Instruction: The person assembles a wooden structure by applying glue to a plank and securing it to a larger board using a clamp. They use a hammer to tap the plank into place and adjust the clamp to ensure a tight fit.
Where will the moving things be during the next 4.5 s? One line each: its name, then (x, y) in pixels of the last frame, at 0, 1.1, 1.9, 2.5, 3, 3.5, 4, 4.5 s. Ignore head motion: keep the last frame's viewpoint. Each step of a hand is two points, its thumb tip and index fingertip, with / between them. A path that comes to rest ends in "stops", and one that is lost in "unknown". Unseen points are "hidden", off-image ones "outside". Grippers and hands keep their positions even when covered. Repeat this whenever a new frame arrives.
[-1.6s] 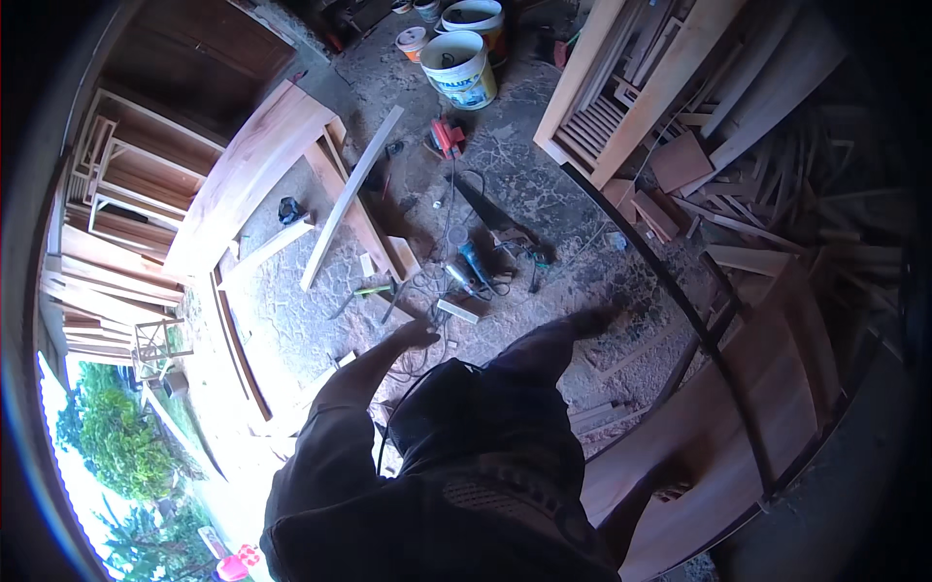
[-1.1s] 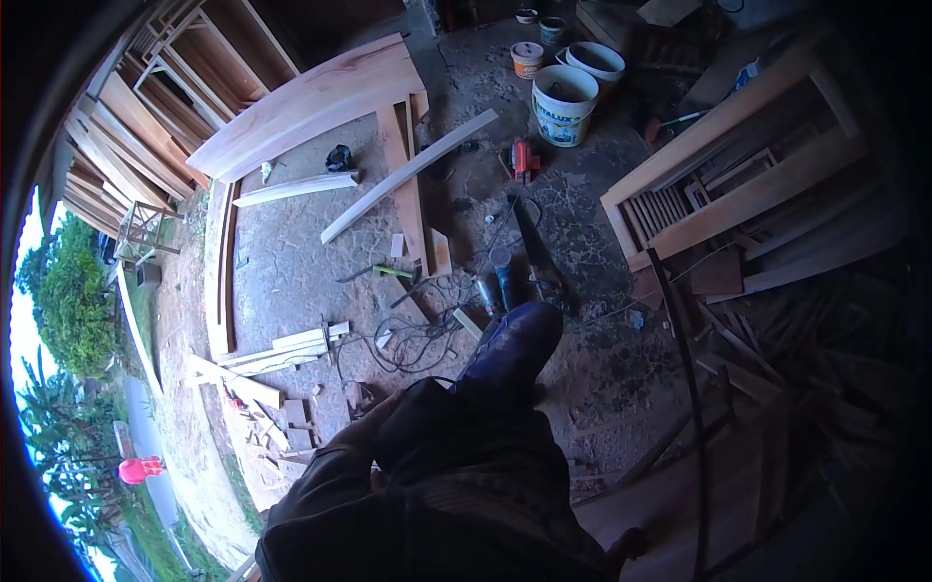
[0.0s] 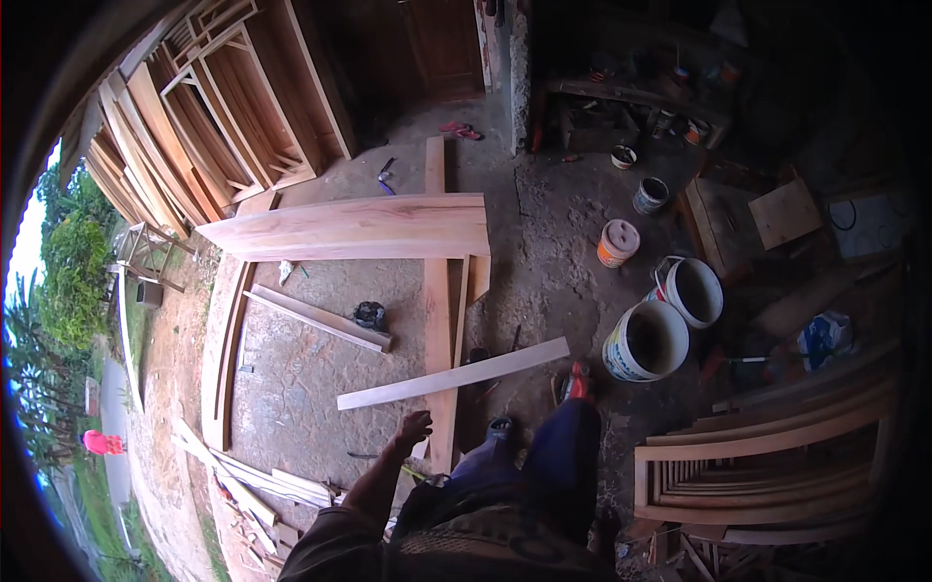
black plastic bag of nails: hidden hidden (582, 4) (587, 8) (587, 7) (589, 21) (589, 18) (589, 10)
left hand: (428, 417)/(430, 415) (496, 158)/(495, 160) outside (525, 15)/(516, 10) (564, 37)/(563, 36) (559, 78)/(556, 79) (558, 70)/(557, 70) (566, 65)/(559, 64)
right hand: (600, 510)/(600, 507) (654, 230)/(651, 234) (609, 125)/(607, 128) (574, 76)/(578, 79) (573, 71)/(573, 70) (575, 69)/(574, 67) (571, 65)/(574, 67) (586, 67)/(584, 65)

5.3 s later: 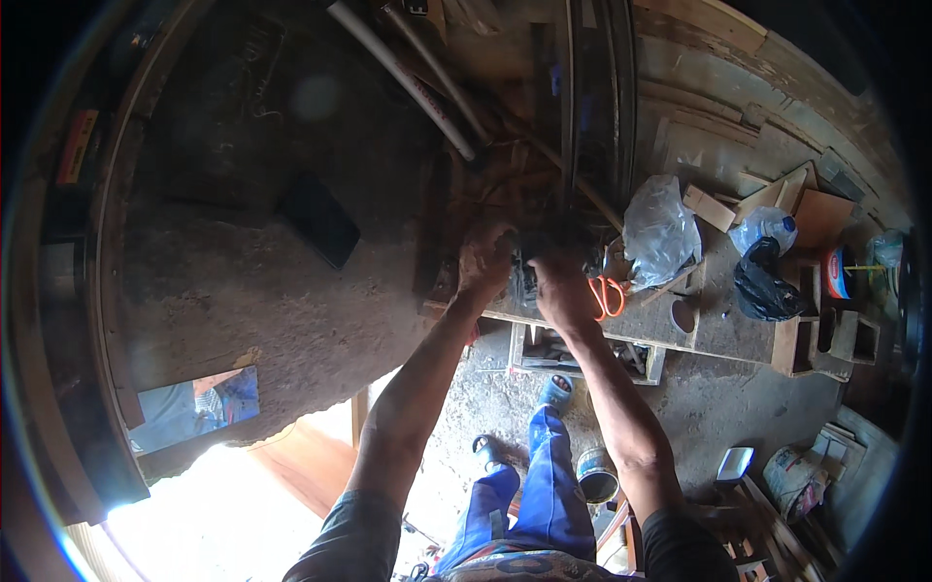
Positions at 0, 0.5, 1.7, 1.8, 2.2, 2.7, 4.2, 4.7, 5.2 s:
black plastic bag of nails: (530, 265) (550, 262) (507, 251) (506, 250) (518, 249) (513, 256) hidden hidden hidden
left hand: (509, 235)/(514, 227) (527, 246)/(508, 229) (509, 241)/(504, 252) (506, 245)/(501, 260) (513, 250)/(511, 263) (501, 250)/(500, 267) (349, 511)/(356, 504) (388, 565)/(393, 563) (438, 577)/(438, 575)
right hand: (544, 278)/(535, 258) (538, 292)/(522, 289) (509, 238)/(514, 229) (506, 244)/(513, 229) (519, 225)/(527, 205) (517, 246)/(521, 232) (339, 502)/(337, 490) (393, 509)/(393, 496) (367, 499)/(371, 490)

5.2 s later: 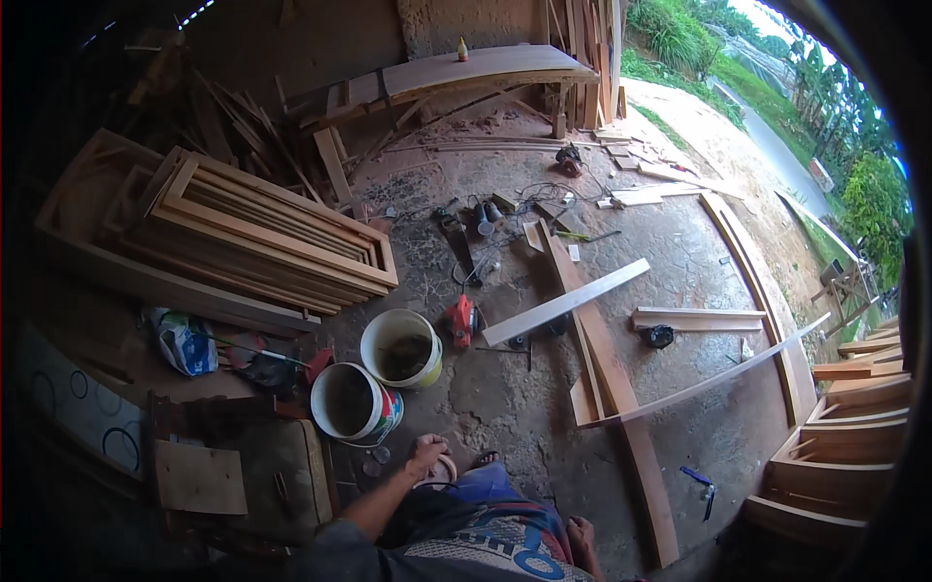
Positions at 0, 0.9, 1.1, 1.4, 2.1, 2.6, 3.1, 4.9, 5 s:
green-handled hammer: (569, 236) (569, 236) (569, 236) (569, 236) (557, 237) (562, 198) (475, 92) (374, 74) (371, 73)
left hand: (443, 444)/(445, 443) (475, 251)/(475, 253) (499, 234)/(499, 236) (511, 239)/(510, 241) (509, 213)/(508, 212) (487, 195)/(487, 198) (416, 121)/(415, 122) (336, 94)/(335, 96) (336, 93)/(335, 95)
right hand: (571, 518)/(571, 517) (590, 300)/(586, 303) (583, 289)/(580, 294) (562, 257)/(562, 261) (559, 243)/(559, 244) (562, 203)/(566, 204) (481, 97)/(480, 101) (383, 75)/(381, 77) (380, 74)/(378, 76)

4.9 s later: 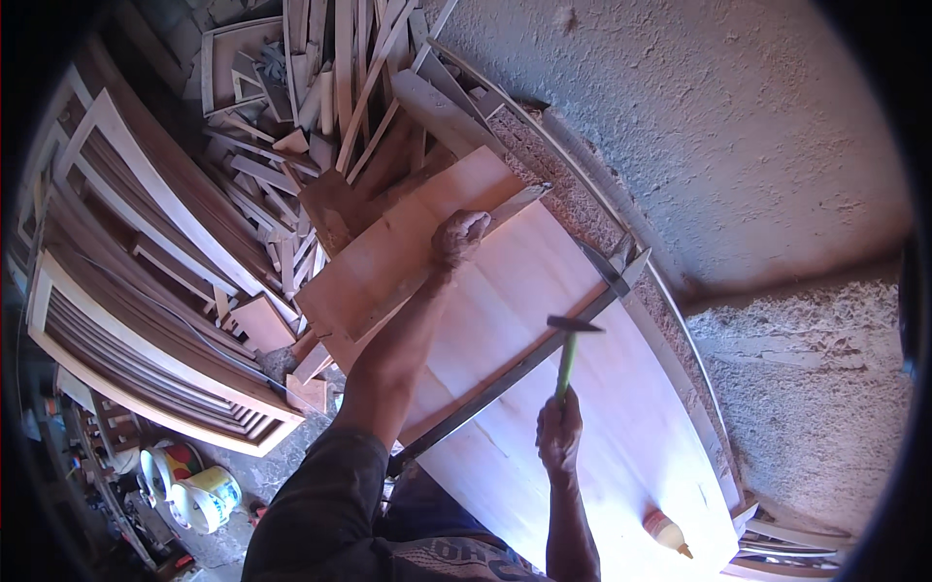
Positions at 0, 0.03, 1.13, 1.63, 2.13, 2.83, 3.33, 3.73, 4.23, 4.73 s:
green-handled hammer: (566, 358) (564, 349) (517, 229) (567, 302) (555, 297) (540, 258) (631, 241) (637, 273) (536, 270) (561, 240)
left hand: (485, 219)/(482, 215) (486, 220)/(484, 216) (484, 230)/(487, 223) (471, 254)/(465, 231) (480, 281)/(478, 258) (482, 278)/(478, 259) (484, 279)/(480, 260) (483, 276)/(479, 262) (485, 271)/(482, 258) (480, 280)/(476, 267)
right hand: (551, 406)/(557, 387) (553, 395)/(559, 375) (519, 285)/(527, 245) (556, 347)/(576, 316) (551, 354)/(566, 317) (546, 319)/(559, 279) (549, 313)/(553, 276) (561, 308)/(572, 277) (538, 306)/(547, 274) (543, 310)/(559, 274)

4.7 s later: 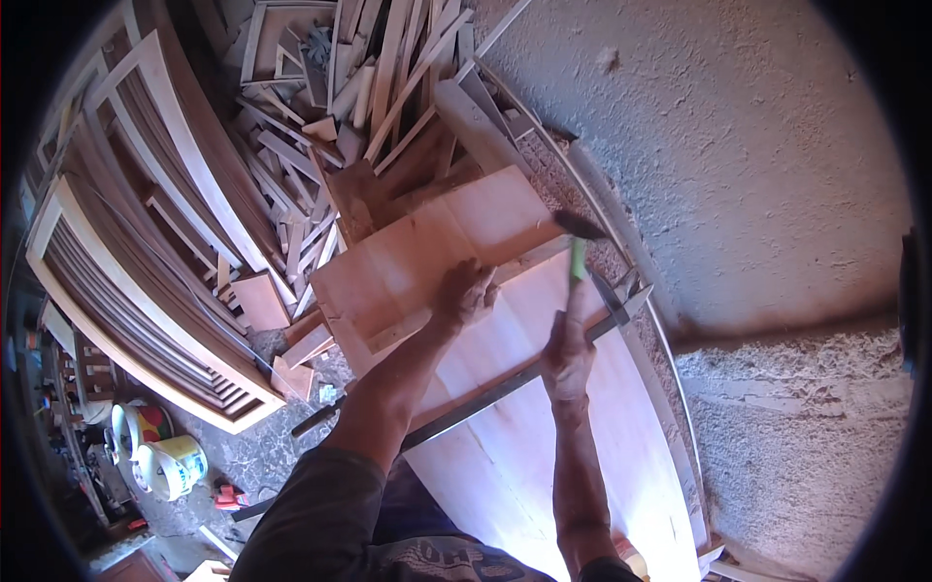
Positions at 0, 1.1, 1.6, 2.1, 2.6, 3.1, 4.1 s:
green-handled hammer: (578, 262) (499, 340) (460, 361) (475, 370) (470, 369) (440, 349) (405, 349)
small metal nail: hidden hidden (441, 425) (386, 325) (405, 320) (396, 317) (393, 323)
left hand: (491, 290)/(490, 276) (485, 366)/(493, 356) (434, 415)/(440, 419) (382, 328)/(382, 324) (401, 322)/(400, 316) (390, 322)/(390, 318) (390, 329)/(389, 325)
right hand: (551, 325)/(571, 293) (485, 395)/(483, 394) (442, 418)/(446, 418) (462, 421)/(464, 407) (465, 422)/(465, 402) (452, 403)/(459, 369) (427, 396)/(420, 364)

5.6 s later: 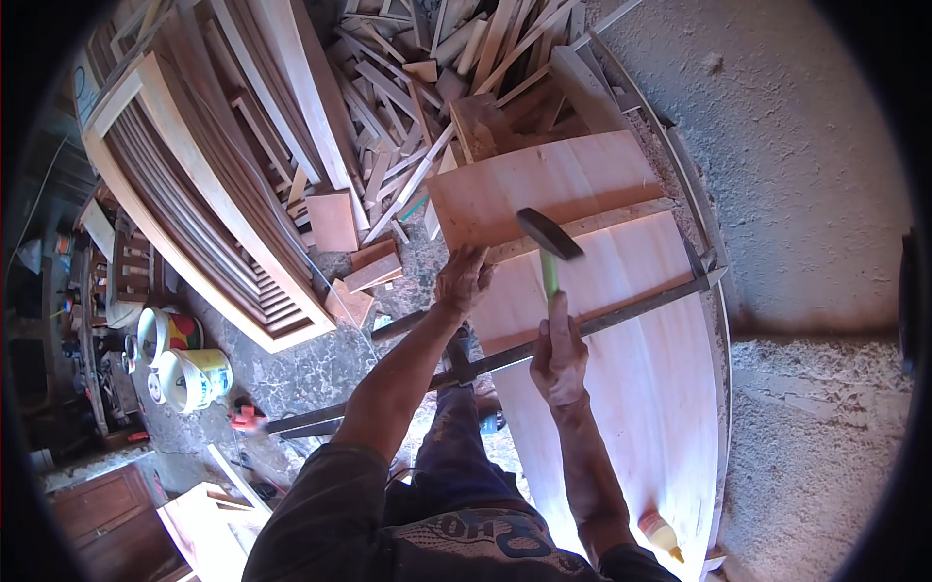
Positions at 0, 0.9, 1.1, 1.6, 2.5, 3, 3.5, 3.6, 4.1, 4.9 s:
green-handled hammer: (550, 272) (533, 272) (603, 282) (530, 268) (553, 274) (628, 259) (647, 269) (641, 265) (627, 251) (618, 241)
left hand: (496, 267)/(493, 246) (498, 268)/(498, 246) (496, 265)/(497, 246) (490, 259)/(491, 236) (550, 292)/(546, 272) (574, 250)/(574, 252) (590, 220)/(589, 217) stops
right hand: (542, 323)/(556, 289) (537, 312)/(544, 278) (553, 321)/(574, 291) (534, 308)/(539, 275) (537, 328)/(535, 315) (599, 301)/(615, 283) (627, 316)/(645, 293) (626, 312)/(644, 289) (612, 300)/(635, 271) (613, 292)/(631, 256)

